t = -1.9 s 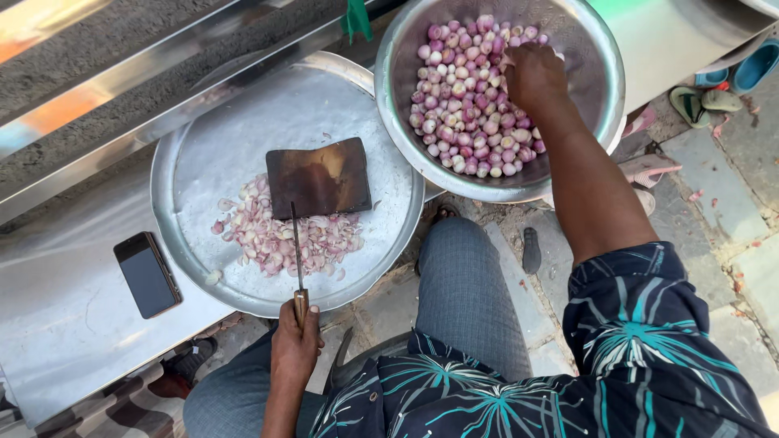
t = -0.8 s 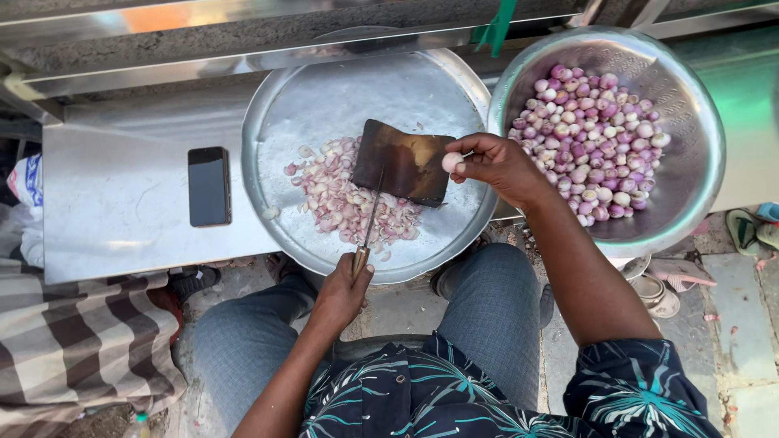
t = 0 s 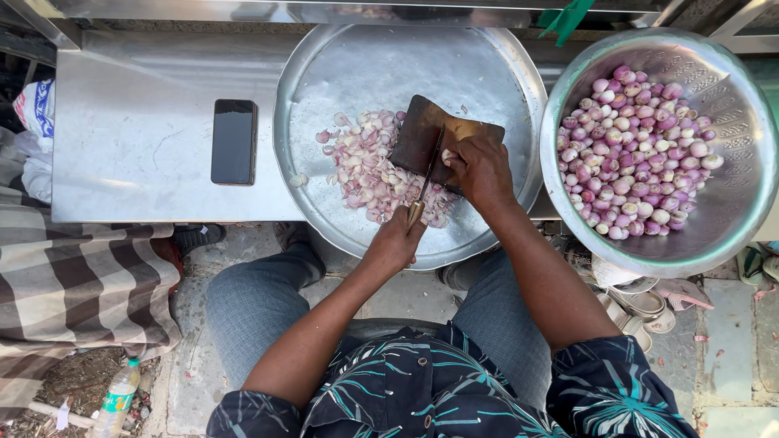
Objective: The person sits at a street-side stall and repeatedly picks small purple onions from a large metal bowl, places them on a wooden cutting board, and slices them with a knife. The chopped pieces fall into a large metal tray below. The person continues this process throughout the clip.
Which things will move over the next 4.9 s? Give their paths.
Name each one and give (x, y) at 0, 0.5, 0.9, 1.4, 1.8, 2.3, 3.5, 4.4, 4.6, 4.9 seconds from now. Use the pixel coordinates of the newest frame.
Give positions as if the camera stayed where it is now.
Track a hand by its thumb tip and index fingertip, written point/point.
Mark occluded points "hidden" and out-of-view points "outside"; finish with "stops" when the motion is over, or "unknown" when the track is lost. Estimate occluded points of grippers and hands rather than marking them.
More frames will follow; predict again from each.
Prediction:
knife with wooden handle: (427, 180) (431, 172) (430, 182) (437, 171) (440, 166) (444, 167) (437, 171) (441, 168) stops
left hand: (425, 220)/(412, 225) (427, 214)/(416, 213) (420, 228)/(407, 227) (430, 219)/(415, 217) (433, 221)/(421, 214) (435, 222)/(425, 217) (426, 218)/(415, 214) (436, 219)/(422, 216) (436, 219)/(425, 215) (439, 216)/(428, 211)

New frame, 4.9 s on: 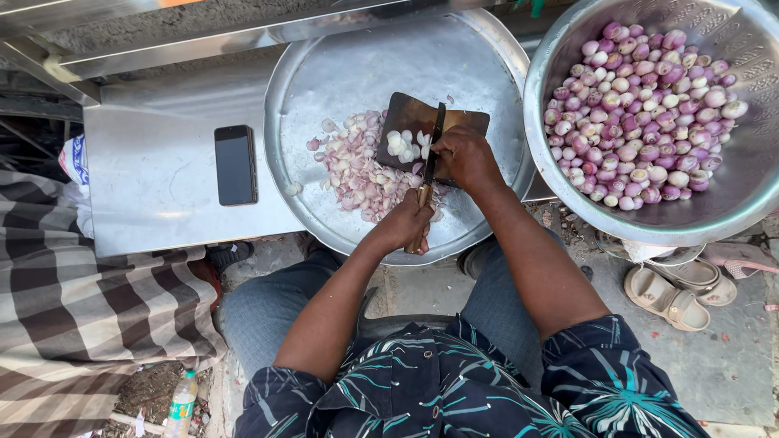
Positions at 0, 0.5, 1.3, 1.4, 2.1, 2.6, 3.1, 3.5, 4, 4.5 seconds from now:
knife with wooden handle: (431, 158) (373, 174) (392, 195) (395, 192) (398, 186) (414, 168) (418, 155) (420, 156) stops
small purple onion: hidden hidden hidden hidden (473, 142) (429, 152) (429, 148) stops
left hand: (431, 209)/(422, 205) (385, 219)/(372, 222) (397, 239)/(385, 240) (399, 239)/(387, 240) (398, 233)/(383, 228) (413, 209)/(402, 211) (418, 200)/(406, 199) (415, 203)/(403, 201) stops
right hand: (440, 154)/(437, 149) (438, 143)/(431, 134) (618, 126)/(614, 115) (615, 132)/(613, 118) (479, 149)/(474, 134) (429, 150)/(430, 143) stops

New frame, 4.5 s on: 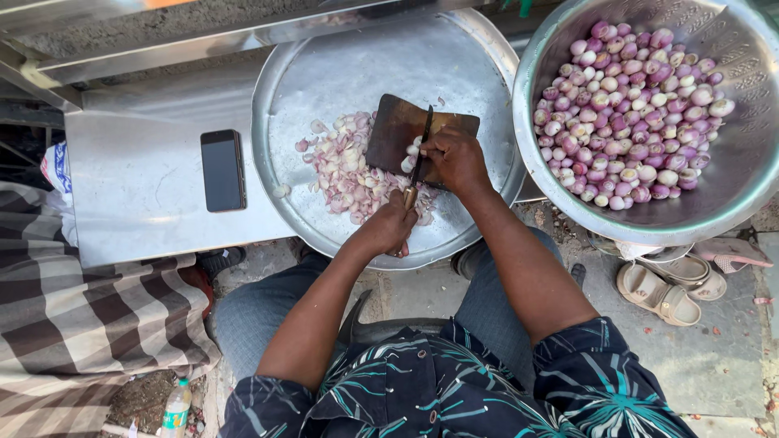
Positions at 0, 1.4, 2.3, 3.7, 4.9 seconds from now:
knife with wooden handle: (419, 162) (417, 158) (369, 183) (385, 199) (402, 204)
left hand: (414, 212)/(403, 207) (417, 211)/(404, 207) (376, 233)/(362, 232) (388, 245)/(372, 247) (404, 245)/(391, 243)
right hand: (424, 152)/(423, 147) (424, 155)/(423, 153) (428, 164)/(427, 144) (503, 210)/(498, 198) (563, 154)/(561, 132)

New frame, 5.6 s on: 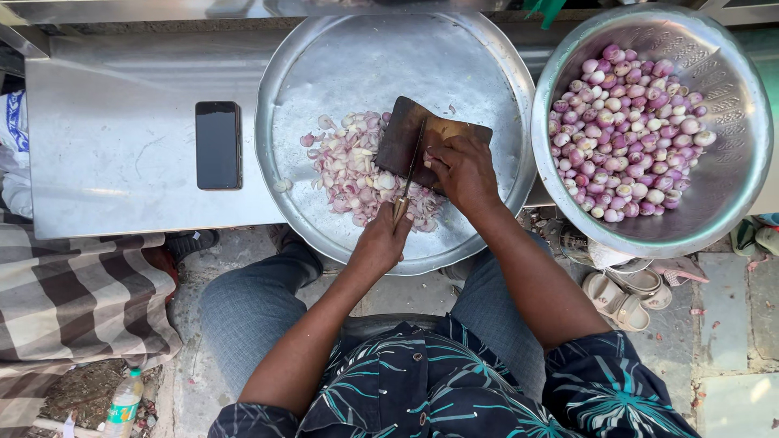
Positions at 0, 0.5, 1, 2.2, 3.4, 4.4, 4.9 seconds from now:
knife with wooden handle: (410, 176) (416, 176) (417, 181) (423, 168) (417, 170) (423, 161) (426, 165)

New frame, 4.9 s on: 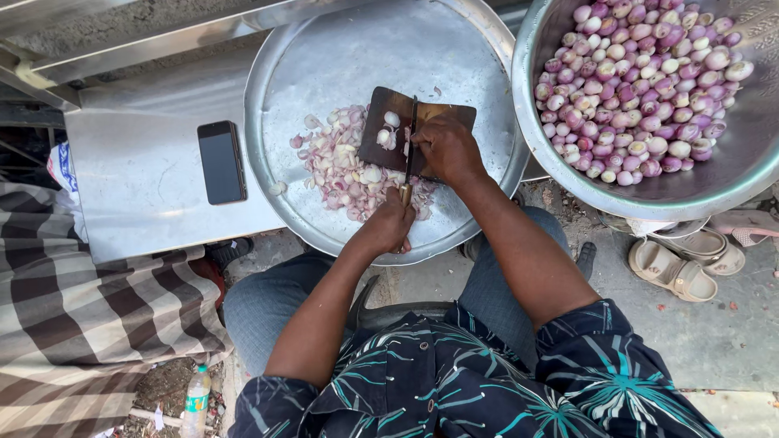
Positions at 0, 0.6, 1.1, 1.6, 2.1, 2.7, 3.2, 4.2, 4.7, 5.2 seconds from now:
knife with wooden handle: (409, 156) (412, 156) (401, 152) (395, 164) (359, 181) (344, 199) (346, 210) (348, 209) (347, 209) (345, 215)
large round metal tray: (387, 124) (387, 124) (387, 124) (387, 124) (387, 124) (387, 124) (392, 114) (398, 133) (404, 147) (403, 150)
dark wooden cutting board: (416, 134) (416, 134) (416, 134) (416, 134) (416, 134) (416, 134) (421, 120) (425, 141) (429, 151) (430, 152)
left hand: (413, 209)/(400, 206) (415, 209)/(404, 204) (409, 203)/(399, 201) (398, 210)/(384, 207) (370, 234)/(354, 233) (363, 246)/(350, 246) (362, 255)/(349, 250) stops
right hand: (421, 147)/(419, 145) (421, 148)/(416, 144) (425, 143)/(418, 138) (441, 133)/(429, 116) (433, 130)/(425, 121) (417, 192)/(420, 179) (439, 241)/(434, 240) (442, 263)/(436, 258) (448, 274)/(450, 275) (459, 260)/(451, 242)

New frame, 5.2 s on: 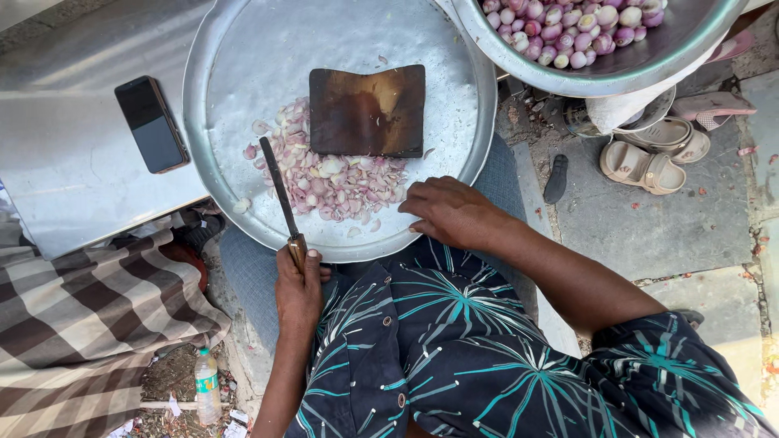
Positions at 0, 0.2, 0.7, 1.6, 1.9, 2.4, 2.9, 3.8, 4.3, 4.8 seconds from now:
knife with wooden handle: (284, 204) (281, 206) (269, 207) (278, 211) (258, 218) (261, 214) (257, 211) (260, 158) (242, 189) (220, 187)
large round metal tray: (340, 109) (334, 110) (334, 102) (336, 101) (330, 100) (326, 93) (327, 88) (301, 48) stops
dark wooden cutting board: (366, 112) (362, 114) (361, 110) (367, 115) (363, 115) (357, 107) (357, 101) (331, 45) stops
left hand: (314, 250)/(301, 244) (312, 252)/(299, 247) (304, 253)/(293, 247) (309, 256)/(298, 250) (299, 258)/(289, 249) (298, 253)/(288, 242) (297, 250)/(287, 238) (295, 207)/(283, 195) (285, 221)/(273, 208) (274, 216)/(252, 199)
right hand: (416, 236)/(405, 216) (424, 247)/(414, 227) (421, 235)/(414, 234) (419, 254)/(409, 230) (420, 240)/(414, 235) (408, 240)/(403, 218) (415, 227)/(411, 222) (408, 176)/(398, 155) (398, 217)/(385, 200) (368, 257)/(393, 257)

